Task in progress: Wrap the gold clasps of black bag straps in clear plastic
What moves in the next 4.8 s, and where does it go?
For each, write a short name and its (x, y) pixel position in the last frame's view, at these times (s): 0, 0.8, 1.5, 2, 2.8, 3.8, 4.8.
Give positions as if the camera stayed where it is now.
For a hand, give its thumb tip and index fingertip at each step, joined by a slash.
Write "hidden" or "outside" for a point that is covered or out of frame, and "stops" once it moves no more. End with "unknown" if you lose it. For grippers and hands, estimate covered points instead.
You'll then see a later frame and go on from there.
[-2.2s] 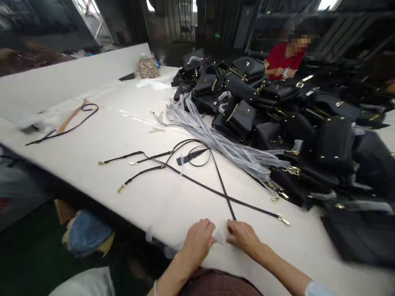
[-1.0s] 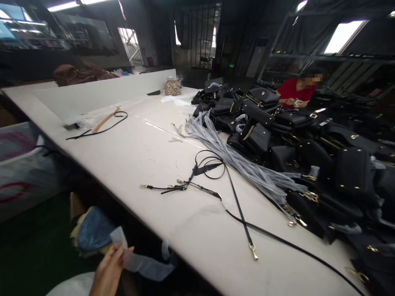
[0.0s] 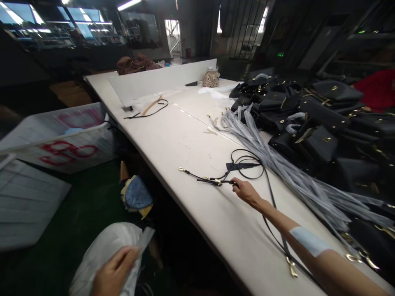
long black strap with gold clasps: (265, 220) outside hidden outside outside outside outside
clear plastic sleeve: (141, 251) (196, 293) outside outside outside outside outside
left hand: (153, 244)/(150, 247) (207, 272)/(209, 285) outside outside outside outside outside
right hand: (232, 186)/(229, 185) outside unknown

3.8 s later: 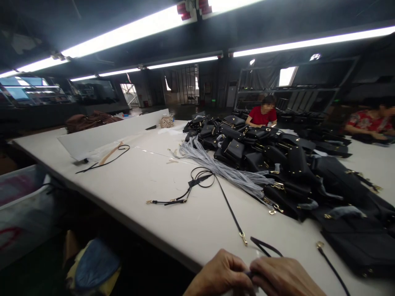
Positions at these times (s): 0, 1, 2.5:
long black strap with gold clasps: (262, 247) (277, 268) (266, 273)
clear plastic sleeve: (246, 288) (257, 279) hidden
left hand: (252, 289)/(255, 289) (270, 292)/(262, 268) (230, 270)/(236, 275)
right hand: (256, 274)/(255, 279) (280, 273)/(286, 287) (285, 268)/(294, 281)

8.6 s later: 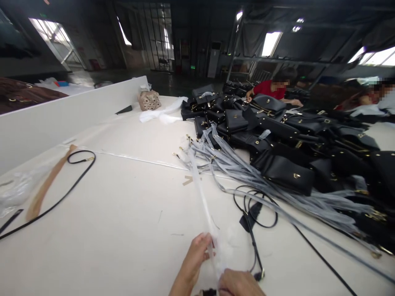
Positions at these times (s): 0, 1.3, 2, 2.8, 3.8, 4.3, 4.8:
clear plastic sleeve: (202, 201) (211, 226) stops
left hand: (210, 231)/(214, 238) outside outside outside unknown

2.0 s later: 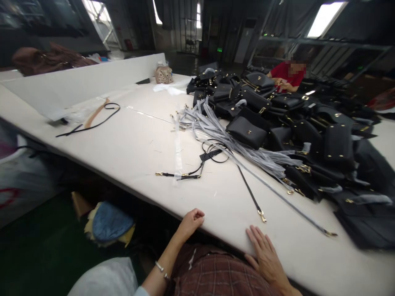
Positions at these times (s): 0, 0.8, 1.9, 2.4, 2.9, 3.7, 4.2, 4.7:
clear plastic sleeve: hidden hidden hidden (174, 250) (139, 273) (176, 252) (192, 239) (189, 233)
left hand: (204, 221)/(204, 218) (170, 265)/(170, 270) unknown
right hand: (249, 249)/(248, 231) (222, 212)/(218, 199) (223, 212)/(218, 199) (222, 211)/(217, 199) (213, 217)/(213, 209) (203, 213)/(200, 215) (218, 212)/(214, 215) (214, 210)/(210, 214)

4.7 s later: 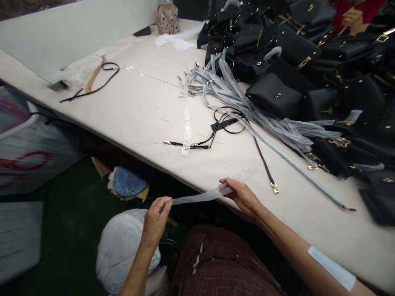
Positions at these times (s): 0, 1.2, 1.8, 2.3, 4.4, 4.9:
clear plastic sleeve: (197, 197) (207, 211) (202, 226) (224, 256) hidden (171, 212)
left hand: (169, 202)/(172, 201) (183, 202)/(186, 204) (175, 219)/(177, 209) (230, 227)/(224, 229) unknown
right hand: (225, 179)/(220, 183) (232, 190)/(227, 192) (235, 213)/(233, 220) (224, 242)/(225, 246) unknown

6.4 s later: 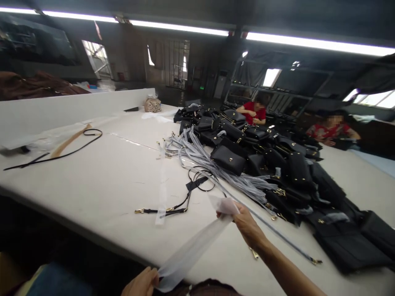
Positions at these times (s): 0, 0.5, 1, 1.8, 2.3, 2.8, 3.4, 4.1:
clear plastic sleeve: (194, 249) (197, 241) (179, 268) (107, 286) (151, 247) (159, 245) (179, 239) (179, 252)
short black strap with gold clasp: (160, 211) (160, 211) (160, 211) (163, 213) (191, 224) (199, 218) (214, 231) (217, 245)
right hand: (221, 205)/(217, 212) (236, 204)/(232, 212) (213, 213)/(207, 227) (180, 212)/(179, 212) (206, 230)/(205, 229) (200, 220)/(200, 224) (228, 241)/(229, 238) (239, 264)/(240, 253)

